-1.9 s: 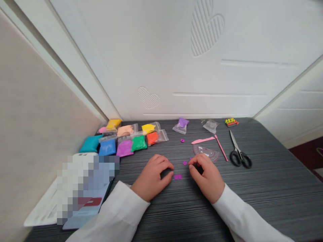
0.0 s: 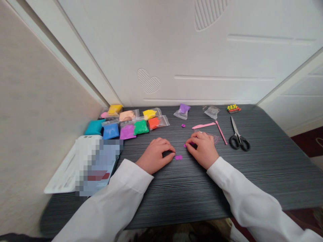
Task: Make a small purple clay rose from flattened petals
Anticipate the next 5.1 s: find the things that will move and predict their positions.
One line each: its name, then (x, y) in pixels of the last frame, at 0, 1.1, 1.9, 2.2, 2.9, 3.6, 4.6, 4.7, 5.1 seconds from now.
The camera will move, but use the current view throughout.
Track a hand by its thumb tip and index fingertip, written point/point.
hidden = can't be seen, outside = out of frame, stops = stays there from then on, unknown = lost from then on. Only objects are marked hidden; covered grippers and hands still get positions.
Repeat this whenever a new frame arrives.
flat purple clay petal: (185, 145) (183, 157) stops
left hand: (175, 154)/(176, 154) (175, 155)/(178, 155) (175, 156)/(179, 155) (175, 157)/(179, 156) (177, 160)/(184, 158) (177, 159)/(184, 158) (173, 149)/(176, 148) (173, 150)/(176, 149) (175, 154)/(177, 154)
right hand: (188, 145)/(187, 146) (187, 156)/(186, 157) (186, 155)/(185, 157) (186, 155)/(186, 157) (186, 156)/(185, 157) (201, 140)/(198, 138) (194, 142)/(193, 142) stops

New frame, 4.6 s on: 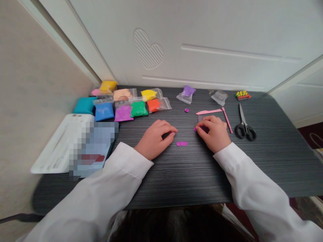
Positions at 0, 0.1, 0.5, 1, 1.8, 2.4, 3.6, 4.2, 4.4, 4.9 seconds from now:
flat purple clay petal: (195, 128) (196, 129) (195, 129) (196, 130) (189, 144) (189, 143) hidden hidden hidden hidden
left hand: (174, 134)/(178, 133) (175, 135)/(178, 134) (176, 140)/(178, 139) stops
right hand: (198, 128)/(197, 128) (198, 128)/(197, 128) (198, 128)/(197, 128) (199, 129)/(198, 129) (191, 142)/(190, 142) (192, 142)/(189, 142) (195, 145)/(188, 146) stops

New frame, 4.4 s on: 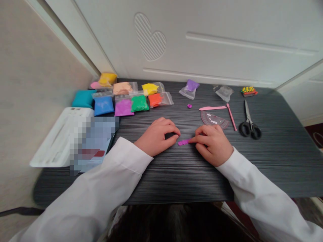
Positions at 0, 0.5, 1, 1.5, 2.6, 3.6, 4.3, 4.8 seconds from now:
strip of overlapping purple clay petals: (183, 142) (183, 142) (184, 141) (184, 140) (186, 134) (182, 136) stops
left hand: (178, 136)/(181, 136) (178, 136)/(181, 136) (178, 136)/(181, 136) (178, 136)/(181, 135) (182, 135)/(183, 135) (173, 128)/(179, 128) (175, 130)/(180, 130) (175, 132)/(185, 131)
right hand: (197, 143)/(190, 144) (197, 143)/(190, 142) (195, 139)/(189, 134) (193, 138)/(190, 137) (189, 138)/(185, 130) (192, 137)/(185, 130) (191, 140)/(183, 133) (192, 139)/(185, 133)

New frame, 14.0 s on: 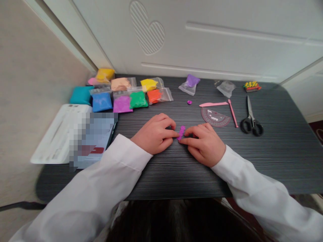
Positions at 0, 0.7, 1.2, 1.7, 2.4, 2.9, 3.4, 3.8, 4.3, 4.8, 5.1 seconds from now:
strip of overlapping purple clay petals: (182, 133) (181, 132) (181, 132) (181, 133) (183, 130) (186, 123) (188, 114) (185, 119) (181, 118) (180, 114) (180, 113)
left hand: (173, 137)/(180, 137) (173, 136)/(180, 136) (172, 134)/(181, 134) (173, 134)/(180, 135) (181, 137)/(184, 124) (184, 127)/(185, 120) (182, 108)/(185, 104) (183, 113)/(186, 109) (184, 115)/(183, 107) (181, 113)/(181, 104) (181, 113)/(180, 104)
right hand: (189, 145)/(180, 143) (190, 143)/(180, 139) (190, 138)/(183, 133) (184, 143)/(182, 138) (188, 132)/(186, 131) (192, 122)/(191, 126) (195, 117)/(191, 115) (190, 128)/(184, 124) (192, 128)/(187, 120) (189, 125)/(186, 121) (187, 125)/(185, 121)

